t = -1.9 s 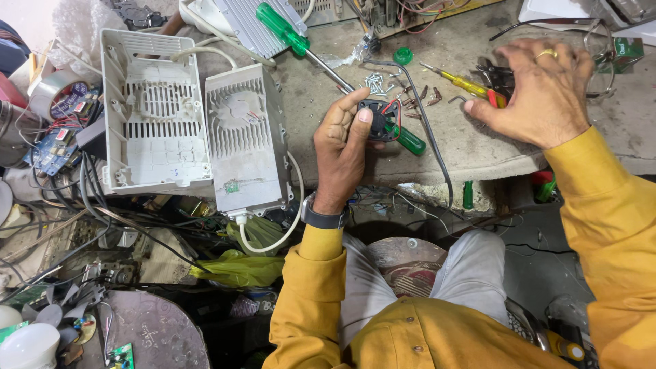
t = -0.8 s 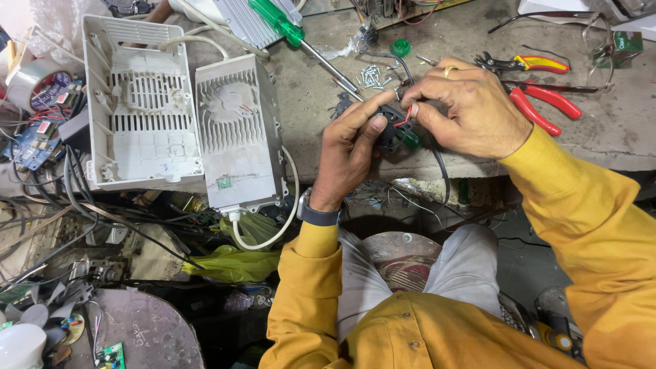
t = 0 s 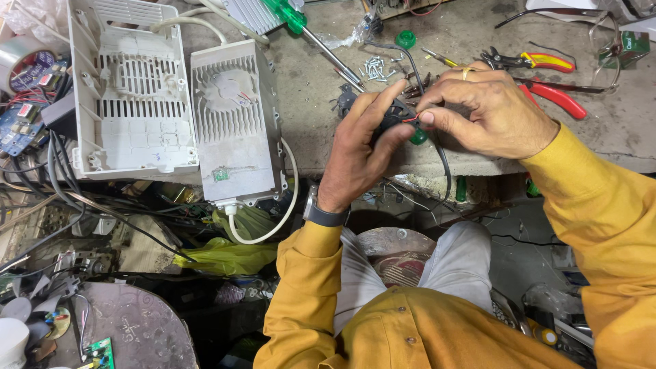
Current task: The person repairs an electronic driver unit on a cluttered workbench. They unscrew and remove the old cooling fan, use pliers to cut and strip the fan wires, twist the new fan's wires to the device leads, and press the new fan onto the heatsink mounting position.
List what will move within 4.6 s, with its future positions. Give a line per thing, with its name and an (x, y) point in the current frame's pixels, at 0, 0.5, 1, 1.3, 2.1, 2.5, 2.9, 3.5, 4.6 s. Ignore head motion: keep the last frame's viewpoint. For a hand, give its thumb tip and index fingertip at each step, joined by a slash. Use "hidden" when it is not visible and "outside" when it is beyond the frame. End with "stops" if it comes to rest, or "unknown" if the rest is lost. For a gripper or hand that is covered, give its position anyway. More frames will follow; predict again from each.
small black cooling fan with wires: (397, 115) (398, 126) (381, 114) (380, 106) (375, 106) (383, 112) stops
black square fan frame: (396, 116) (398, 129) (381, 114) (380, 106) (375, 106) (383, 112) stops
wire cutter with yellow and red handles: (512, 65) (512, 65) (512, 65) (512, 65) (512, 65) (512, 65) (512, 71) (502, 103) (431, 111)
left hand: (411, 129)/(403, 80) (414, 141)/(407, 81) (403, 127)/(384, 70) (383, 118)/(381, 72) (391, 117)/(361, 66) (393, 124)/(370, 70) (390, 124)/(371, 71) (393, 122)/(348, 62) (391, 128)/(393, 87)
right hand: (423, 121)/(424, 111) (419, 129)/(422, 120) (415, 145)/(414, 122) (408, 148)/(394, 135) (486, 116)/(540, 56) (492, 127)/(544, 35) (496, 128)/(541, 32) (518, 132)/(493, 75) (466, 124)/(436, 71)

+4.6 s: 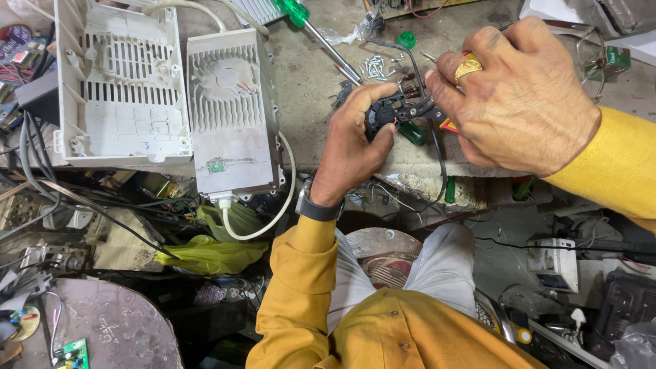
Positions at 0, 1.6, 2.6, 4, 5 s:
small black cooling fan with wires: (382, 114) (376, 103) (367, 92) (224, 58) (220, 69)
black square fan frame: (381, 116) (376, 99) (437, 128) hidden hidden
wire cutter with yellow and red handles: (436, 111) (584, 41) (599, 66) hidden hidden
left hand: (390, 127)/(395, 86) (376, 109)/(374, 93) (352, 105)/(363, 75) (213, 68)/(199, 61) (243, 84)/(216, 69)
right hand: (465, 126)/(440, 72) (539, 72)/outside (446, 105)/(441, 106) (244, 29)/outside (237, 23)/(232, 23)

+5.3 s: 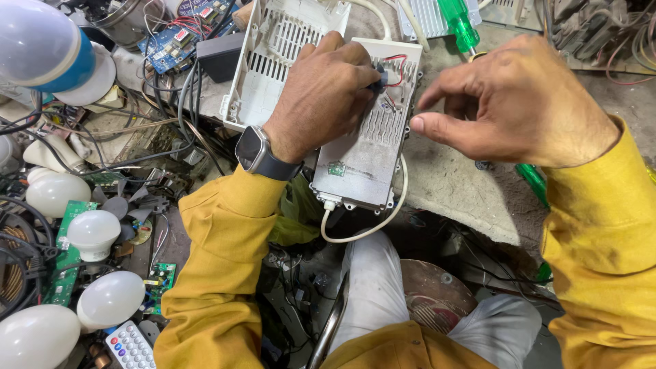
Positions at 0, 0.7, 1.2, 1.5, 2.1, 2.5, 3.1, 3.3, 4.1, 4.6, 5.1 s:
small black cooling fan with wires: (380, 76) (381, 83) (378, 83) (382, 82) (387, 86) (388, 88) (399, 83) (398, 78) (396, 78) (395, 73) (398, 72)
left hand: (371, 95)/(372, 83) (367, 100)/(373, 83) (373, 99)/(377, 83) (372, 98)/(379, 83) (372, 97)/(378, 78) (362, 89)/(378, 75) (368, 87)/(390, 65) (371, 83)/(382, 64) (358, 75)/(362, 58) (358, 74)/(363, 56) (366, 76)/(368, 70)
right hand: (425, 130)/(432, 108) (398, 110)/(399, 95) (405, 109)/(400, 95) (403, 120)/(394, 96) (412, 103)/(396, 90) (412, 83)/(409, 72) (402, 86)/(400, 67) (412, 87)/(403, 66) (411, 89)/(400, 69) (411, 82)/(410, 70) (417, 70)/(418, 59)

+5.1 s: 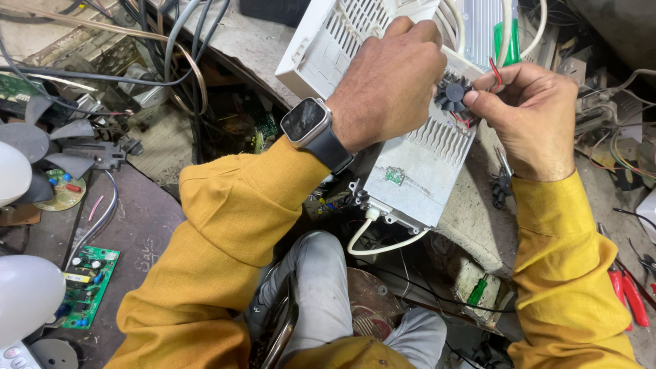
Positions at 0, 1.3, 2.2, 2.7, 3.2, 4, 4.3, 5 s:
small black cooling fan with wires: (453, 92) (452, 100) (457, 89) (461, 80) (457, 80) (463, 94) (466, 102) (467, 60)
left hand: (417, 83)/(420, 77) (434, 111)/(453, 87) (440, 103)/(451, 86) (451, 87)/(460, 66) (455, 91)/(459, 71) (473, 110)/(476, 92) (478, 115)/(483, 94) (470, 75)/(468, 57)
right hand: (472, 97)/(478, 87) (487, 87)/(487, 84) (496, 91)/(506, 51) (519, 73)/(515, 46) (467, 97)/(473, 89) (479, 101)/(485, 99) (483, 101)/(490, 107) (497, 152)/(500, 147)

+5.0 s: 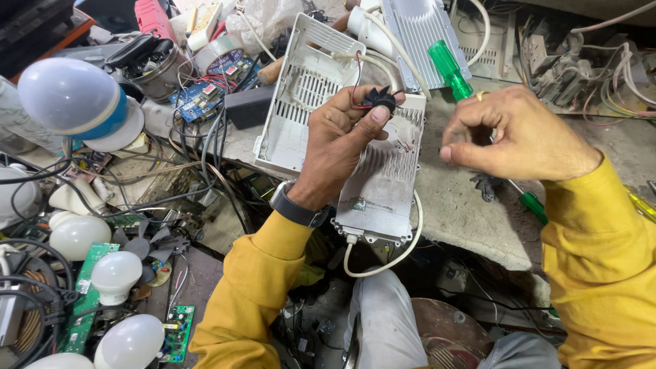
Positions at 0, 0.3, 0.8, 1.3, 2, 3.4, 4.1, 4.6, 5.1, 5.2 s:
small black cooling fan with wires: (380, 100) (382, 101) (395, 109) (396, 117) (400, 132) (397, 127) (396, 116) (397, 125) (383, 127) (387, 125)
left hand: (383, 111)/(385, 96) (379, 112)/(381, 100) (395, 123)/(391, 110) (400, 128)/(397, 98) (412, 139)/(409, 123) (404, 134)/(402, 116) (389, 129)/(385, 113) (382, 147)/(392, 113) (373, 139)/(381, 107) (376, 138)/(381, 107)
right hand: (445, 155)/(450, 150) (423, 163)/(437, 158) (409, 126)/(419, 113) (416, 121)/(420, 109) (423, 129)/(427, 126) (431, 113)/(430, 119) (408, 126)/(404, 103) (407, 117)/(401, 108) (400, 130)/(397, 120) (395, 135)/(400, 116)

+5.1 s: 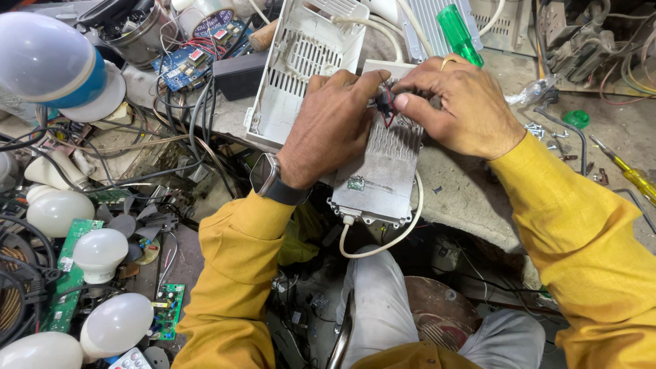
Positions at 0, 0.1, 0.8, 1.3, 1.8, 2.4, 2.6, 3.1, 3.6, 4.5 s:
small black cooling fan with wires: (385, 101) (390, 99) (397, 103) stops
left hand: (373, 114)/(384, 78) (377, 113)/(384, 78) (380, 118)/(391, 103) (381, 115)/(389, 103) (384, 121)/(389, 106) (376, 115)/(389, 104) (375, 111)/(391, 103) (362, 108)/(387, 100) (369, 107)/(393, 94) (378, 123)/(391, 111)
right hand: (403, 105)/(400, 94) (397, 110)/(404, 90) (421, 108)/(414, 102) (423, 109)/(413, 91) (433, 113)/(434, 67) (430, 137)/(412, 118) (432, 143)/(414, 121) (431, 147)/(412, 118) (432, 146)/(412, 120) (420, 92)/(414, 55)

